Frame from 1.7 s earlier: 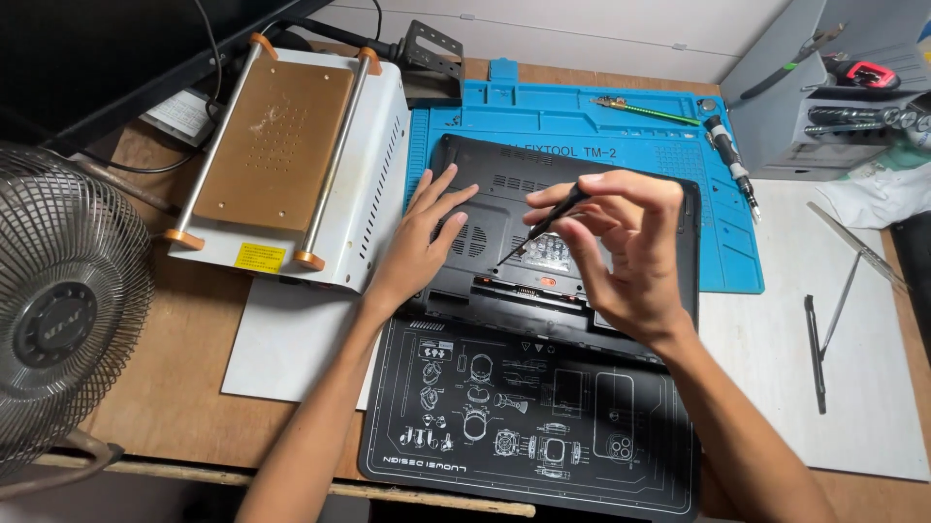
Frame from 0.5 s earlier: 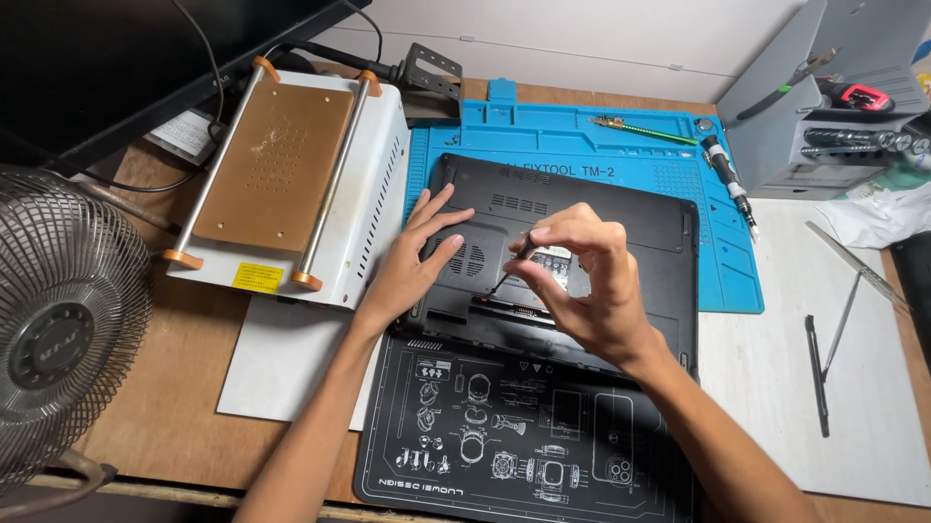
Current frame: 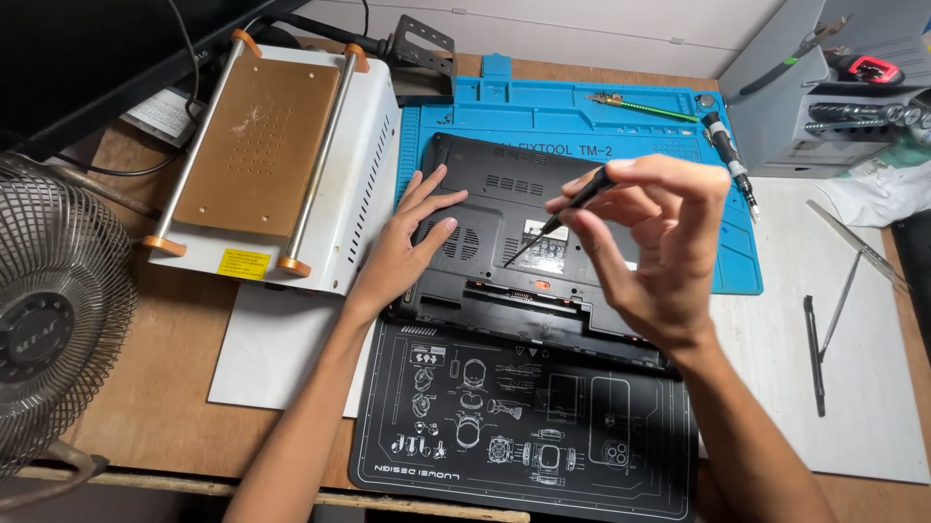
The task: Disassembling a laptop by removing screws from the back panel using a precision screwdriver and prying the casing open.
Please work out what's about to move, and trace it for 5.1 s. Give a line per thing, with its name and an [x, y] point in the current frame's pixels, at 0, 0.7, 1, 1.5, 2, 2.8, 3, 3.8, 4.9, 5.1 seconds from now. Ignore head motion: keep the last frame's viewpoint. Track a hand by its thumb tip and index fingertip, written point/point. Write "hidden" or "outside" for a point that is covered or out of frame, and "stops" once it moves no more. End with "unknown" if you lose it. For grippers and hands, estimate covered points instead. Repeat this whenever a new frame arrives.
black precision screwdriver with blue cap: [561, 216] [625, 186] [634, 200] [635, 199] [733, 153] [679, 141] [672, 108] [649, 114] [613, 131] [610, 132]
right hand: [569, 218]/[626, 170] [628, 172]/[684, 130] [656, 198]/[692, 165] [647, 201]/[698, 159] [754, 138]/[835, 111] [698, 121]/[783, 84] [697, 73]/[783, 32] [665, 90]/[725, 32] [622, 111]/[667, 65] [618, 115]/[661, 68]

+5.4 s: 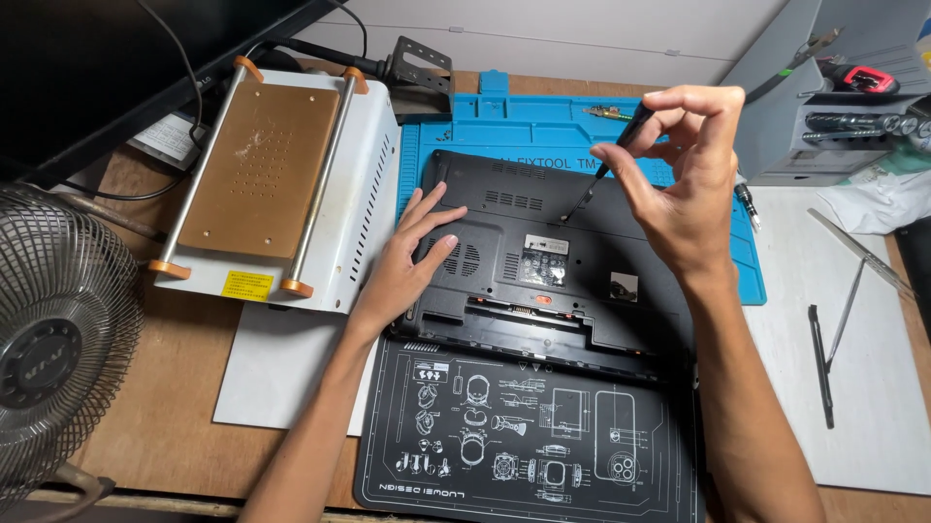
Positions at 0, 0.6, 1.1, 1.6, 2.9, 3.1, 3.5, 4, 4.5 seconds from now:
black precision screwdriver with blue cap: [608, 161] [610, 165] [613, 162] [609, 162] [602, 159] [593, 167] [463, 134] [421, 143] [422, 141]
left hand: [455, 238]/[467, 209] [448, 235]/[422, 178] [450, 237]/[439, 188] [451, 237]/[445, 195] [451, 238]/[449, 198] [450, 236]/[437, 187] [446, 236]/[411, 179] stops
right hand: [598, 143]/[658, 104] [605, 145]/[667, 114] [615, 137]/[669, 110] [618, 135]/[657, 109] [612, 140]/[643, 107] [595, 155]/[630, 113] [474, 117]/[504, 80] [428, 129]/[429, 93] [421, 123]/[432, 87]

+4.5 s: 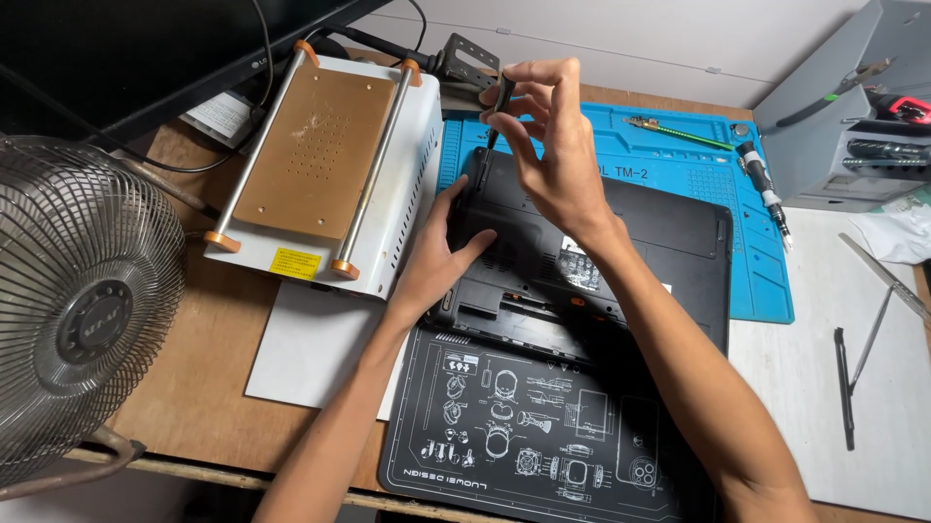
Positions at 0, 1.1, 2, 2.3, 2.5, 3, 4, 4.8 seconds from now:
black precision screwdriver with blue cap: [493, 134] [507, 87] [576, 88] [641, 162] [636, 183] [620, 192] [582, 201] [594, 196]
left hand: [492, 229]/[465, 176] [490, 232]/[464, 178] [492, 233]/[478, 184] [493, 231]/[486, 187] [494, 232]/[490, 192] [494, 232]/[494, 196] [508, 244]/[507, 234] [499, 235]/[508, 235]
right hand: [492, 116]/[513, 82] [518, 73]/[543, 35] [581, 71]/[601, 38] [645, 147]/[670, 123] [645, 175]/[666, 158] [624, 184]/[641, 166] [591, 200]/[607, 176] [606, 188]/[666, 180]

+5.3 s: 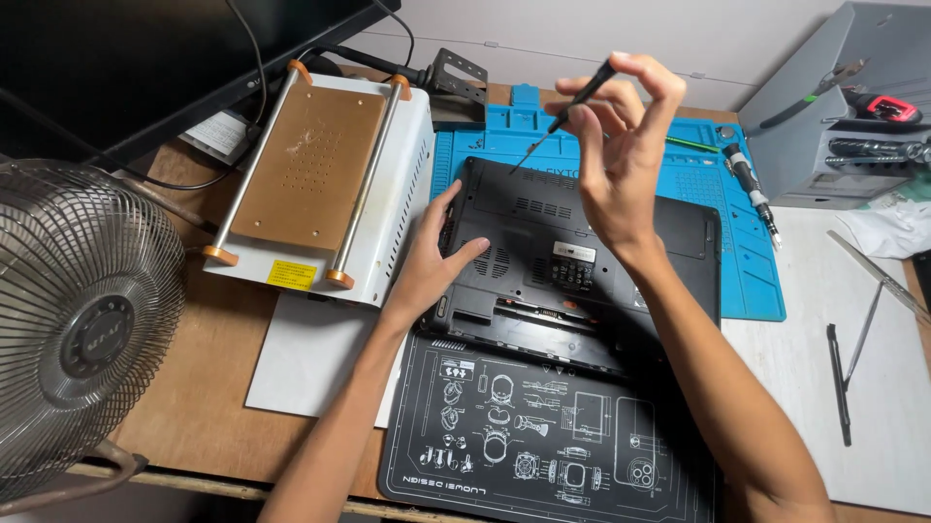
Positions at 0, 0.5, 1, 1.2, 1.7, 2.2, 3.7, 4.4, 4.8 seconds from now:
black precision screwdriver with blue cap: [561, 118] [482, 96] [478, 92] [478, 95] [473, 100] [470, 97] [471, 93] [630, 156] [650, 185]
left hand: [484, 239]/[459, 183] [483, 240]/[454, 182] [483, 238]/[456, 182] [483, 238]/[456, 182] [484, 238]/[458, 182] [483, 238]/[459, 182] [484, 239]/[461, 184] [489, 240]/[484, 200] [489, 242]/[490, 207]
right hand: [580, 105]/[618, 69] [496, 78]/[508, 42] [474, 70]/[491, 29] [457, 73]/[489, 38] [454, 70]/[481, 42] [447, 66]/[478, 38] [460, 62]/[476, 34] [633, 138]/[659, 140] [655, 179]/[663, 168]

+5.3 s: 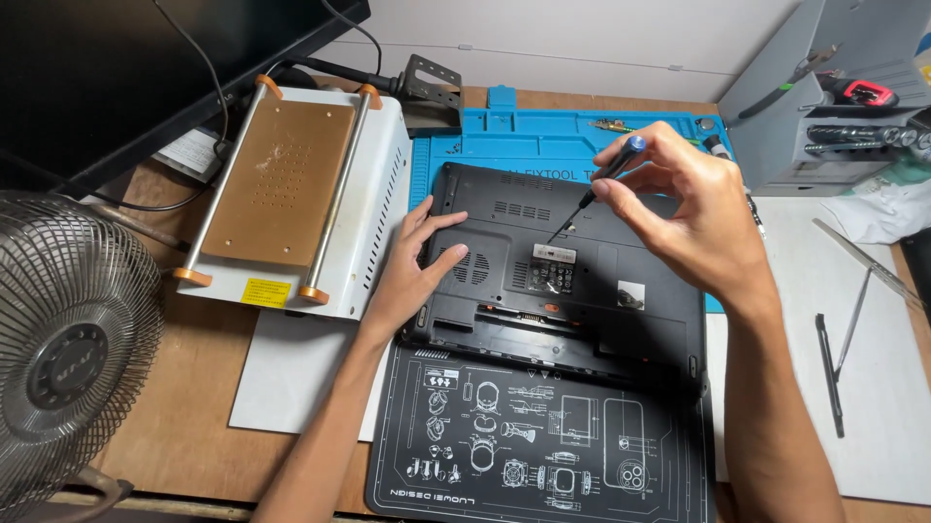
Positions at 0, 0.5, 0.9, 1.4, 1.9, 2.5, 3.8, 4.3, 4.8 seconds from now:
black precision screwdriver with blue cap: [594, 192] [588, 188] [535, 210] [526, 215] [526, 216] [525, 214] [538, 208] stops
left hand: [463, 248]/[465, 215] [465, 249]/[467, 217] [479, 265]/[478, 244] [475, 257]/[477, 252] [472, 256]/[477, 252] [473, 260]/[478, 256] [480, 271]/[479, 230] [477, 264]/[480, 234] [474, 260]/[481, 243]
right hand: [598, 186]/[607, 175] [600, 178]/[615, 160] [552, 210]/[553, 192] [541, 216]/[543, 201] [542, 216]/[543, 199] [537, 217]/[543, 188] [543, 205]/[586, 136] [551, 202]/[595, 151] [550, 201]/[606, 156]

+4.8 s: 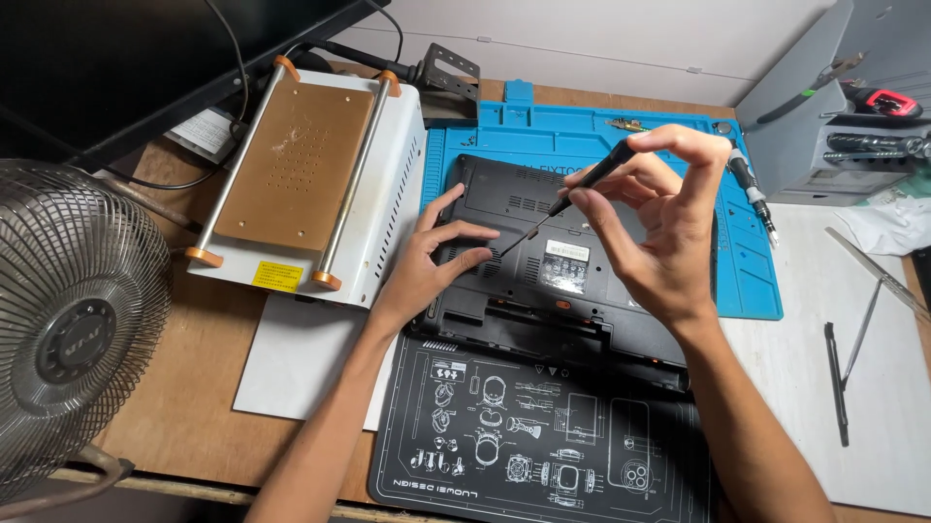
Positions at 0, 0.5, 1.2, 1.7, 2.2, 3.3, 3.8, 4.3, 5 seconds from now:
black precision screwdriver with blue cap: [566, 200] [560, 201] [608, 180] [725, 137] [755, 133] [645, 162] [650, 163] [640, 209] [642, 219]
left hand: [489, 252]/[496, 236] [488, 252]/[491, 253] [486, 251]/[488, 253] [496, 226]/[491, 230] [515, 126]/[524, 137] [500, 172]/[509, 164] stops
right hand: [575, 194]/[639, 149] [566, 199]/[630, 157] [617, 167]/[705, 135] [741, 105]/[871, 79] [768, 105]/[914, 78] [655, 149]/[700, 110] [657, 151]/[706, 110] [650, 204]/[687, 154] [667, 210]/[700, 176]

